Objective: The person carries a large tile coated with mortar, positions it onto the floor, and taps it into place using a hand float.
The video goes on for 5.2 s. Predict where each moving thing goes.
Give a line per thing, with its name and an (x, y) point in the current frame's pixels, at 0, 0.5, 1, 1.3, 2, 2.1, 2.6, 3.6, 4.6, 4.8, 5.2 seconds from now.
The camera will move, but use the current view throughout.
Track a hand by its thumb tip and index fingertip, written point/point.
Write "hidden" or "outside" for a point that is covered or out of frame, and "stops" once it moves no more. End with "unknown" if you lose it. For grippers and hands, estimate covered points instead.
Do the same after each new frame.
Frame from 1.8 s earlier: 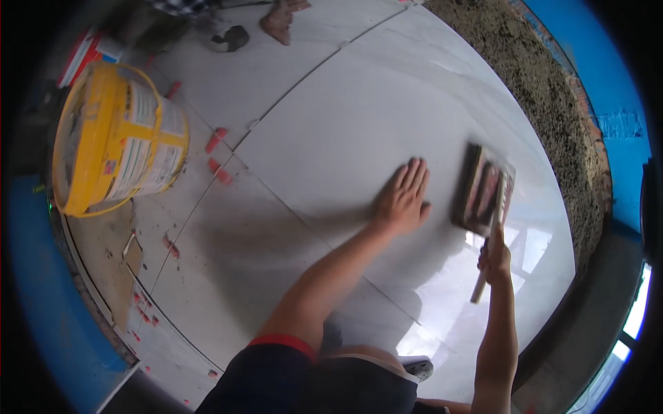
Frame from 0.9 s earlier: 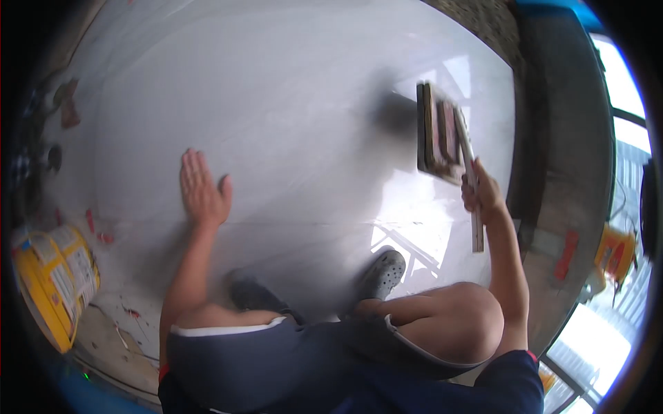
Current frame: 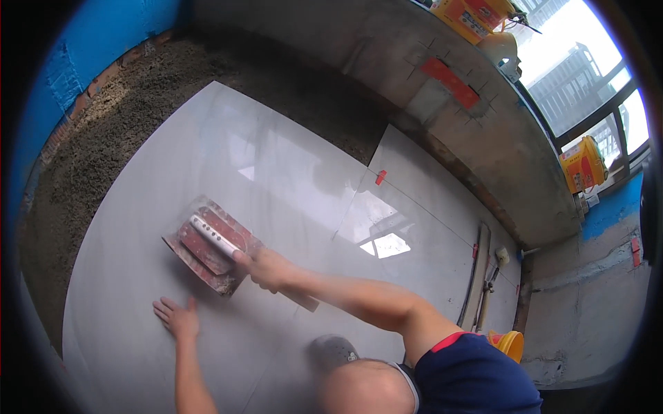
red rubber hand float with a white handle: (212, 245) (211, 93) (197, 31) (194, 177) (249, 189) (243, 144) (224, 256) (136, 305) (54, 342) (88, 376) (82, 363)
left hand: (189, 306)/(159, 304) (201, 294)/(172, 297) unknown
right hand: (235, 249)/(251, 270) (225, 122)/(231, 141) (214, 59)/(218, 84) (208, 175)/(220, 182) (277, 189)/(290, 218) (280, 152)/(292, 183) (248, 269)/(266, 280) (146, 298)/(165, 304) (77, 364)/(94, 370) (85, 368)/(98, 372) (88, 366)/(103, 370)

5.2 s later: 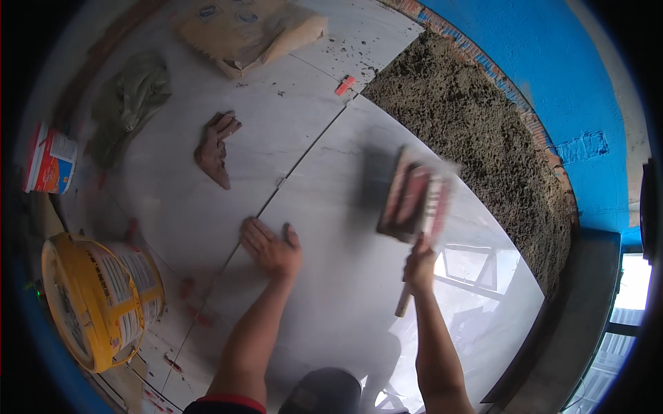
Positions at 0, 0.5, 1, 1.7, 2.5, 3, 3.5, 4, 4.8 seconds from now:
red rubber hand float with a white handle: (418, 199) (466, 237) (550, 303) (482, 310) (516, 384) (470, 379) (582, 351) (525, 331) (488, 318)
left hand: (287, 229)/(253, 221) (287, 227)/(253, 217) (279, 220)/(249, 212) (270, 212)/(242, 204) (258, 204)/(243, 197) (292, 219)/(276, 209) (428, 329)/(437, 307) (426, 331)/(437, 308) (419, 337)/(424, 311)
right hand: (431, 230)/(418, 249) (452, 285)/(434, 303) (522, 340)/(499, 346) (490, 325)/(475, 339) (510, 401)/(498, 402) (465, 389)/(450, 392) (574, 365)/(563, 366) (532, 338)/(522, 345) (488, 335)/(478, 348)

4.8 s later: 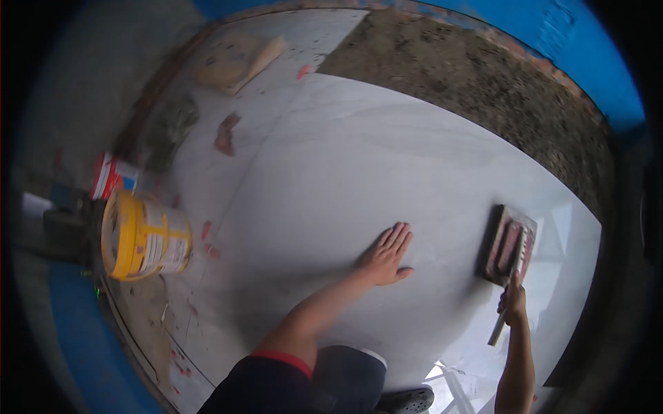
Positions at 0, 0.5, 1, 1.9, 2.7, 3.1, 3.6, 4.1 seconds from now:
red rubber hand float with a white handle: (510, 247) (579, 178) (341, 143) (250, 212) (287, 226) (331, 258) (329, 237) (331, 165)
left hand: (408, 269)/(404, 233) (290, 255)/(270, 230) (273, 255)/(252, 238) (263, 252)/(244, 242) (233, 222)/(223, 215) (227, 221)/(224, 218) (258, 196)/(243, 189) (264, 163)/(248, 159)
right hand: (518, 271)/(509, 293) (556, 220)/(545, 226) (380, 212)/(381, 243) (270, 210)/(284, 232) (300, 241)/(313, 264) (344, 284)/(347, 307) (347, 264)/(352, 287) (347, 175)/(355, 201)

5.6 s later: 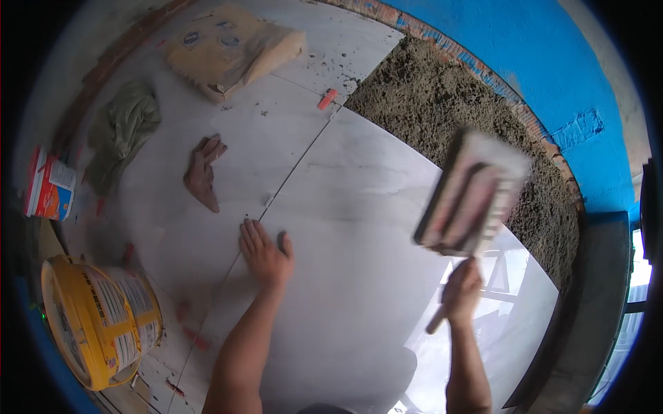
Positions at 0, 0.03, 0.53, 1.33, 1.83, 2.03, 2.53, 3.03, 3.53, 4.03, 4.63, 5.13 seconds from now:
red rubber hand float with a white handle: (474, 195) (441, 204) (458, 172) (416, 256) (406, 337) (441, 336) (315, 342) (287, 338) (297, 332) (384, 359) (427, 368) (447, 373)
left hand: (284, 237)/(254, 224) (284, 237)/(254, 224) (284, 237)/(254, 223) (282, 231)/(252, 218) (302, 336)/(272, 318) unknown
right hand: (470, 251)/(452, 271) (444, 244)/(432, 267) (455, 227)/(441, 248) (430, 278)/(426, 301) (428, 358)/(426, 369) (476, 390)/(461, 394) (359, 361)/(373, 366) (322, 349)/(341, 352) (328, 341)/(348, 349) (412, 377)/(421, 372) (451, 385)/(447, 396) (459, 392)/(451, 404)

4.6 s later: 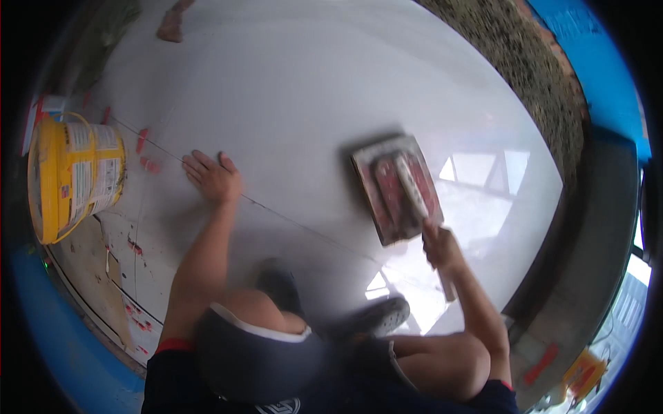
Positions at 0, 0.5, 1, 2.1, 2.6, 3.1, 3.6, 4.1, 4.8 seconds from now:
red rubber hand float with a white handle: (398, 189) (429, 213) (435, 222) (485, 162) (496, 120) (582, 96) (589, 110) (581, 181) (588, 221)
left hand: (224, 156)/(194, 153) (219, 150)/(190, 148) (215, 149)/(186, 146) (419, 126)/(398, 105) (421, 116)/(397, 98) (420, 117)/(402, 96) (407, 111)/(390, 91) (403, 108)/(386, 88) (400, 103)/(383, 83)
right hand: (431, 220)/(430, 244) (446, 244)/(438, 265) (446, 258)/(436, 271) (495, 187)/(478, 207) (510, 145)/(497, 163) (570, 135)/(553, 143) (592, 156)/(575, 163) (582, 204)/(570, 212) (576, 248)/(562, 253)

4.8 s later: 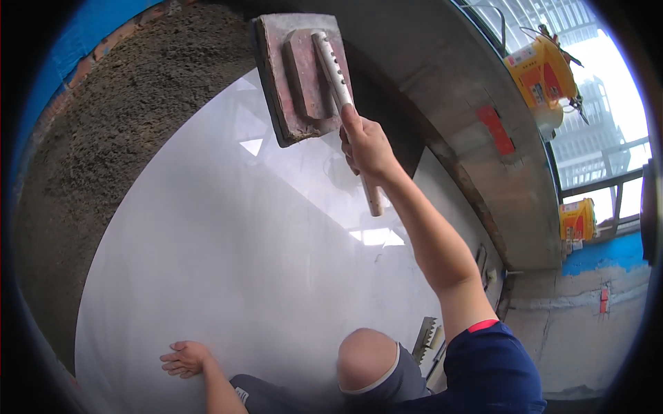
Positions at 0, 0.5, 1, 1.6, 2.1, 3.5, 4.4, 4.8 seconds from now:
red rubber hand float with a white handle: (305, 79) (367, 169) (368, 207) (274, 187) (174, 243) (222, 349) (256, 368) outside
right hand: (345, 123)/(345, 153) (396, 200)/(393, 226) (393, 224)/(390, 250) (318, 205)/(323, 232) (192, 239)/(219, 250) (323, 372)/(317, 357) (285, 368)/(298, 357) outside

